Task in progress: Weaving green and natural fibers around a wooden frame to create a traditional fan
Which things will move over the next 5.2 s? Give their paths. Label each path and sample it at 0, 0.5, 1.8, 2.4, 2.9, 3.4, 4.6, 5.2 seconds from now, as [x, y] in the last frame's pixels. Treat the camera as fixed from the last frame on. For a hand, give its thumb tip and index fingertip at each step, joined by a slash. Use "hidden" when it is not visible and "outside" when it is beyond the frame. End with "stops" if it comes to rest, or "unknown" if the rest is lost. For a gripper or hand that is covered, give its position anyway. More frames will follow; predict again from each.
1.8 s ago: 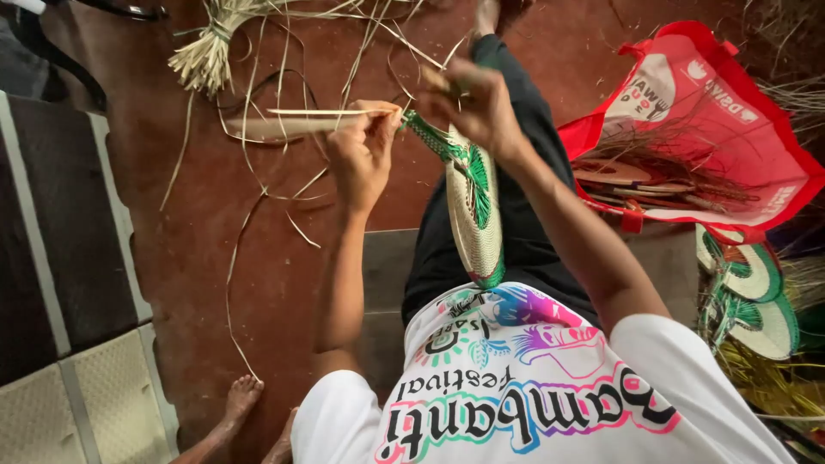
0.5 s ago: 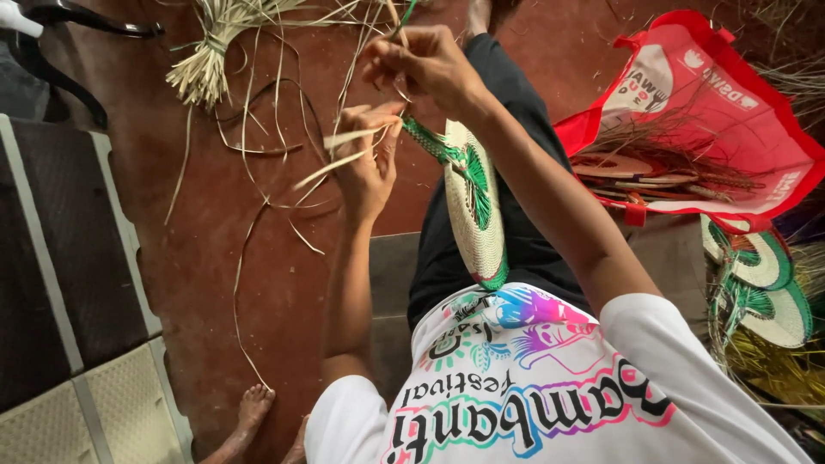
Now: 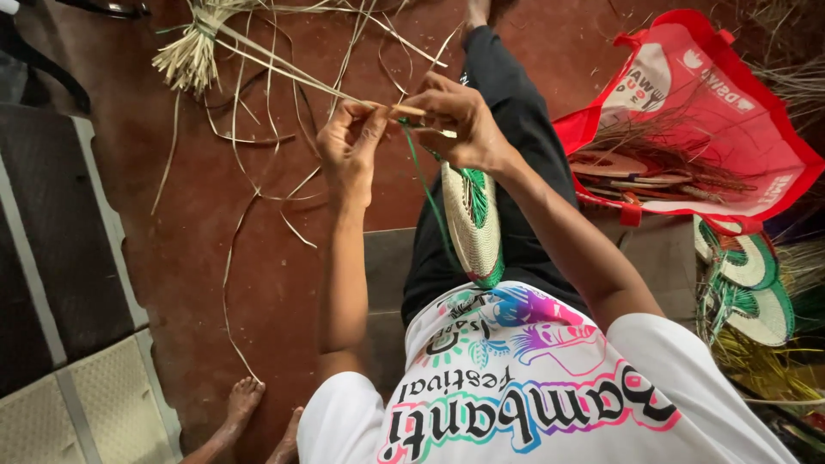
green and cream woven fan: [470, 206] [474, 204] [468, 203] [489, 191] [510, 194] [511, 200] [509, 189] [507, 182]
small wooden weaving pick: [419, 115] [385, 47] [395, 43] [498, 4] [503, 108] hidden hidden hidden
left hand: [387, 116]/[381, 117] [398, 125]/[398, 113] [393, 118]/[389, 113] [450, 116]/[448, 94] [489, 101]/[490, 90] [497, 110]/[493, 109] [486, 88]/[498, 79] [469, 77]/[472, 71]
right hand: [415, 141]/[395, 117] [375, 81]/[371, 78] [387, 81]/[380, 78] [461, 45]/[466, 46] [529, 100]/[485, 88] [574, 30]/[568, 34] [582, 100]/[593, 67] [590, 120]/[582, 114]

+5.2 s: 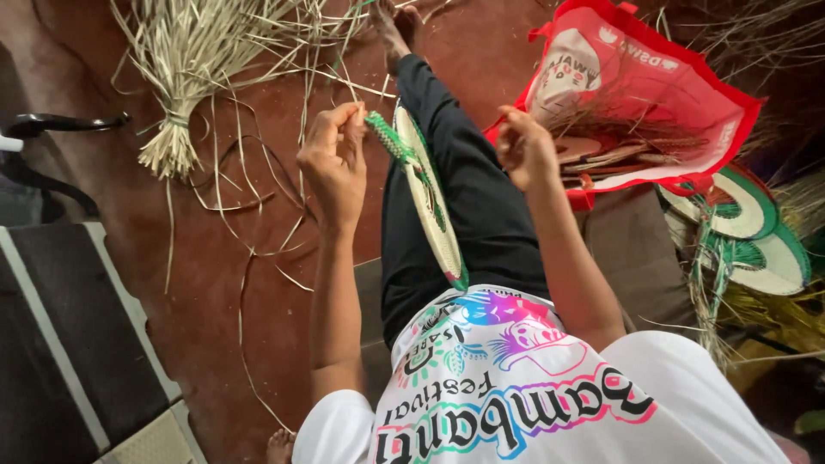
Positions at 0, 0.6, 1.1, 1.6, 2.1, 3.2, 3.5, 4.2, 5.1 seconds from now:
green and cream woven fan: [428, 196] [425, 217] [420, 208] [422, 201] [426, 202] [424, 209] [429, 205] [428, 215] [427, 220]
small wooden weaving pick: hidden hidden [394, 99] [379, 68] [344, 58] hidden hidden [350, 144] [349, 167]
left hand: [361, 112]/[364, 106] [338, 121]/[340, 113] [332, 121]/[335, 109] [349, 129]/[347, 126] [338, 131]/[333, 123] [328, 130]/[330, 126] [345, 135]/[340, 127] [330, 133]/[331, 132] [324, 149]/[322, 151]
right hand: [515, 113]/[507, 109] [360, 147]/[356, 121] [367, 118]/[357, 106] [352, 99]/[347, 93] [319, 92]/[349, 104] [338, 118]/[329, 114] [296, 76]/[297, 73] [345, 146]/[336, 141] [345, 174]/[317, 154]

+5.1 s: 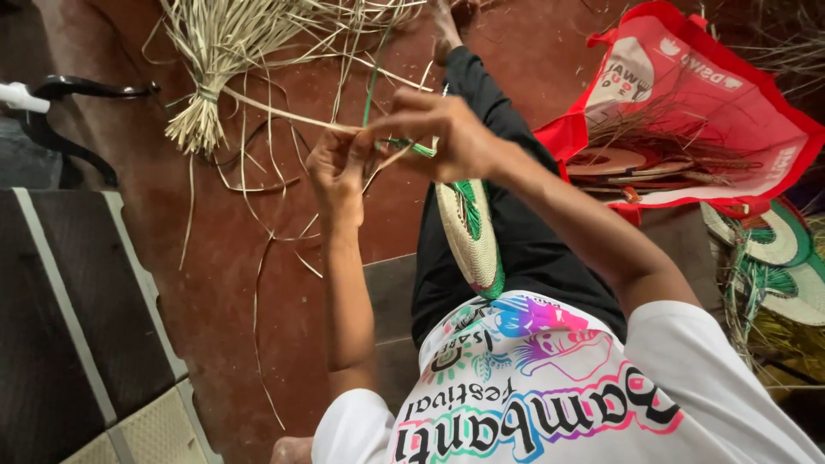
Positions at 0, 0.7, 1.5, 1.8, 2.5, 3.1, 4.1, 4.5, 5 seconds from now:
small wooden weaving pick: [393, 157] [350, 47] [368, 79] [350, 45] [350, 60] [379, 120] [369, 137] [340, 71] [379, 153]
left hand: [370, 137]/[367, 139] [378, 138]/[373, 133] [375, 129]/[371, 128] [364, 128]/[357, 130] [370, 120]/[365, 123] [355, 124]/[359, 124] [341, 133]/[344, 135] [368, 139]/[365, 141] [347, 136]/[345, 131]
right hand: [387, 164]/[364, 141] [337, 84]/[335, 84] [359, 95]/[348, 93] [338, 69]/[369, 83] [341, 94]/[342, 91] [380, 138]/[356, 127] [373, 152]/[352, 143] [333, 104]/[328, 97] [375, 161]/[352, 148]

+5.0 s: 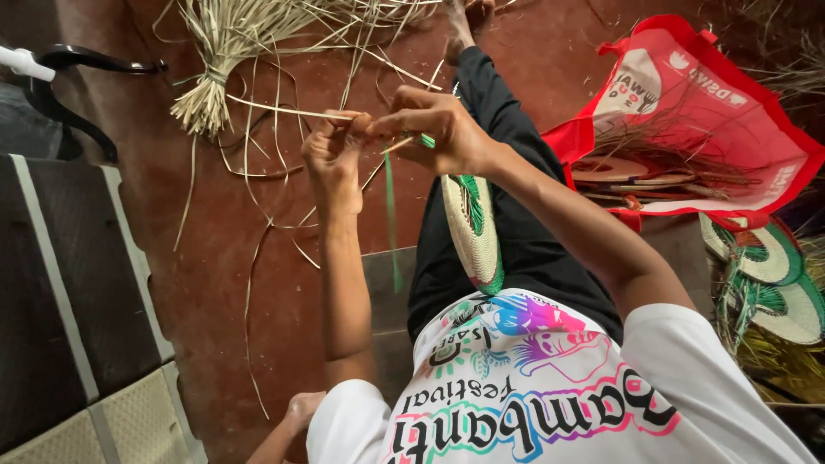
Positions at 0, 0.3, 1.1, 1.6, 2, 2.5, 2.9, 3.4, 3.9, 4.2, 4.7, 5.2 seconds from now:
green and cream woven fan: [472, 217] [469, 205] [469, 210] [468, 207] [465, 212] [458, 212] [465, 212] [453, 216] [438, 96] [468, 147] [474, 146] [459, 131]
small wooden weaving pick: [398, 144] [376, 60] [388, 124] [367, 43] [375, 99] [377, 95] [378, 95] [405, 183] [412, 185] [486, 191] [499, 193] [498, 191]
left hand: [367, 125]/[365, 120] [379, 118]/[374, 118] [358, 127]/[359, 123] [365, 126]/[362, 119] [354, 124]/[354, 124] [385, 123]/[375, 117] [371, 148]/[362, 135] [370, 157]/[355, 164] [417, 209]/[413, 217] [467, 217]/[461, 228] [470, 219]/[463, 226] [467, 207]/[474, 207]
right hand: [393, 152]/[372, 137] [357, 88]/[356, 85] [376, 136]/[367, 131] [350, 75]/[349, 75] [365, 132]/[361, 129] [359, 127]/[373, 137] [369, 137]/[374, 153] [395, 190]/[393, 164] [425, 142]/[405, 141] [475, 161]/[456, 162] [464, 200]/[463, 162] [483, 156]/[459, 146]

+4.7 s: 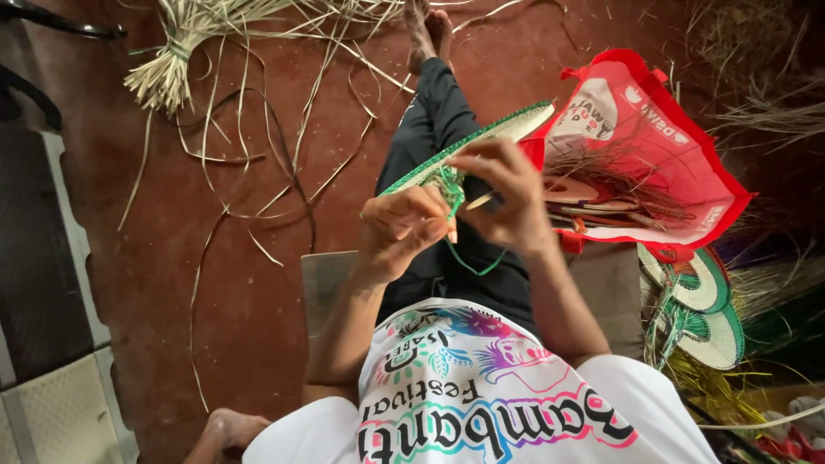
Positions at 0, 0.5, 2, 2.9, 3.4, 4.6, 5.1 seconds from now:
green and cream woven fan: [462, 152] [447, 135] [501, 191] [508, 200] [523, 204] [530, 207] [528, 198]
small wooden weaving pick: [480, 201] [479, 199] hidden hidden [559, 306] hidden hidden
dark curved knife: hidden hidden [620, 310] [577, 349] [567, 359] [557, 262] [558, 267]
left hand: [452, 224]/[444, 231] [448, 212]/[455, 213] [526, 178]/[517, 156] [557, 201]/[559, 176] [556, 214]/[562, 199] [517, 189]/[506, 182] [564, 208]/[567, 215]
right hand: [444, 205]/[448, 166] [467, 163]/[446, 150] [561, 182]/[550, 167] [595, 221]/[600, 208] [547, 334]/[564, 312] [569, 253]/[555, 248] [559, 258]/[556, 254]

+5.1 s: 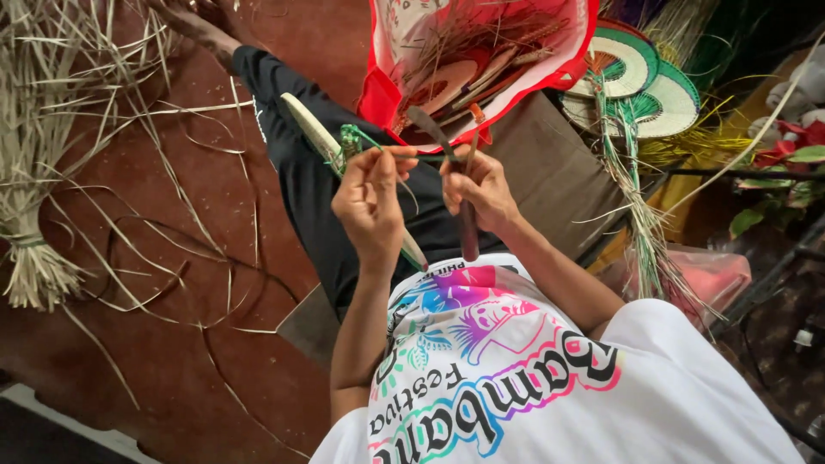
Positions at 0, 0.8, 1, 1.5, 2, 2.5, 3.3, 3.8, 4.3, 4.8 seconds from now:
green and cream woven fan: [348, 174] [339, 171] [338, 172] [330, 178] [299, 167] [299, 166] [292, 174] [299, 178] [285, 202] [314, 195]
dark curved knife: [458, 178] [454, 183] [453, 186] [468, 103] [441, 161] [415, 166] [402, 196] [421, 208] [480, 43] [526, 183]
left hand: [385, 155]/[398, 156] [376, 148]/[388, 149] [375, 147]/[386, 146] [351, 159]/[358, 151] [325, 138]/[334, 124] [335, 139]/[347, 125] [306, 137]/[313, 122] [321, 142]/[334, 134] [247, 188]/[242, 190] [319, 153]/[318, 155]
right hand: [448, 174]/[445, 169] [451, 158]/[444, 188] [448, 164]/[447, 194] [496, 59]/[461, 99] [445, 142]/[435, 158] [420, 141]/[408, 165] [392, 171]/[396, 205] [414, 225]/[415, 218] [483, 34]/[478, 32] [525, 169]/[522, 183]

